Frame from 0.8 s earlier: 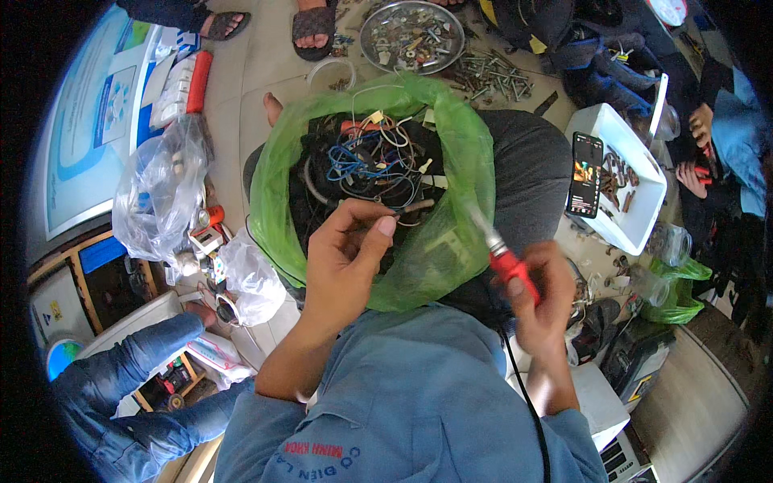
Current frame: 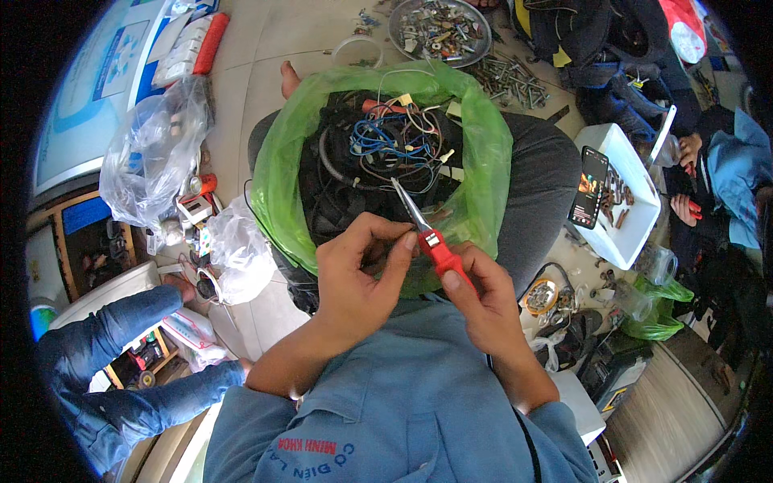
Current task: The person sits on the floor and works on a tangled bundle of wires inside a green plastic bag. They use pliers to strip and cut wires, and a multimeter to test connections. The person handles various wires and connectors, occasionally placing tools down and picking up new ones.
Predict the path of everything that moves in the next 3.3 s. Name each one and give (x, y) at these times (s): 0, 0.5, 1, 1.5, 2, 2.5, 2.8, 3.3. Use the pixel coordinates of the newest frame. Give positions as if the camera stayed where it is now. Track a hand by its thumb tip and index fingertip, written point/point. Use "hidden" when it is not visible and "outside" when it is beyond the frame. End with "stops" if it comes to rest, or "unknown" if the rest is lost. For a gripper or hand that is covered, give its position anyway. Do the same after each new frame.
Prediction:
red-handled needle-nose pliers: (437, 248) (430, 246) (437, 270) (457, 170) (648, 311) (709, 294) (709, 294) hidden
green plastic bag of tangled wires: (382, 175) (382, 175) (382, 175) (380, 170) (361, 164) (368, 162) (366, 170) (371, 174)
left hand: (407, 238)/(402, 234) (397, 239)/(392, 236) (262, 200)/(247, 209) (260, 184)/(242, 171) (252, 156)/(239, 147) (252, 146)/(242, 144) (238, 169)/(231, 167) (213, 194)/(211, 175)
right hand: (438, 279)/(446, 275) (426, 264)/(437, 239) (441, 291)/(440, 246) (471, 192)/(485, 169) (651, 314)/(649, 309) (720, 303)/(712, 316) (664, 272)/(655, 282) (492, 151)/(503, 141)

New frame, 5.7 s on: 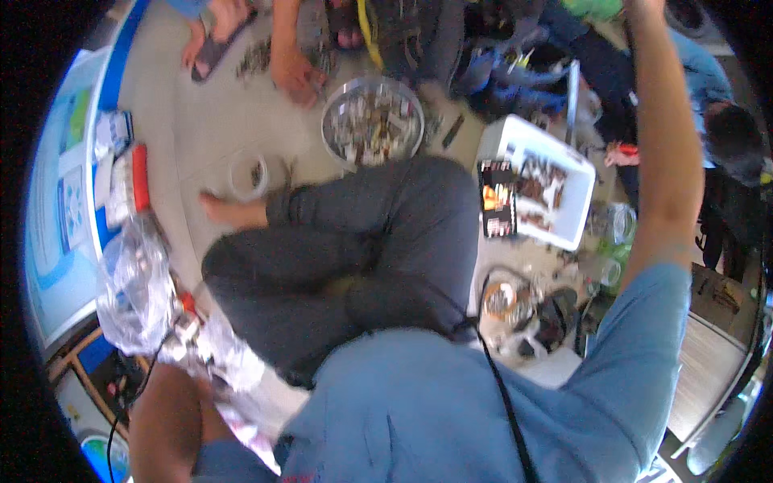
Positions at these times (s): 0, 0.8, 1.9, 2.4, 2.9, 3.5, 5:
small clear plastic cup: (252, 175) (252, 175) (252, 175) (260, 166) (294, 99) (298, 81) (198, 313)
left hand: (120, 422)/(123, 394) outside (222, 482)/(261, 482) (261, 187)/(241, 135) (298, 128)/(283, 83) (320, 95)/(302, 51) (296, 371)/(282, 391)

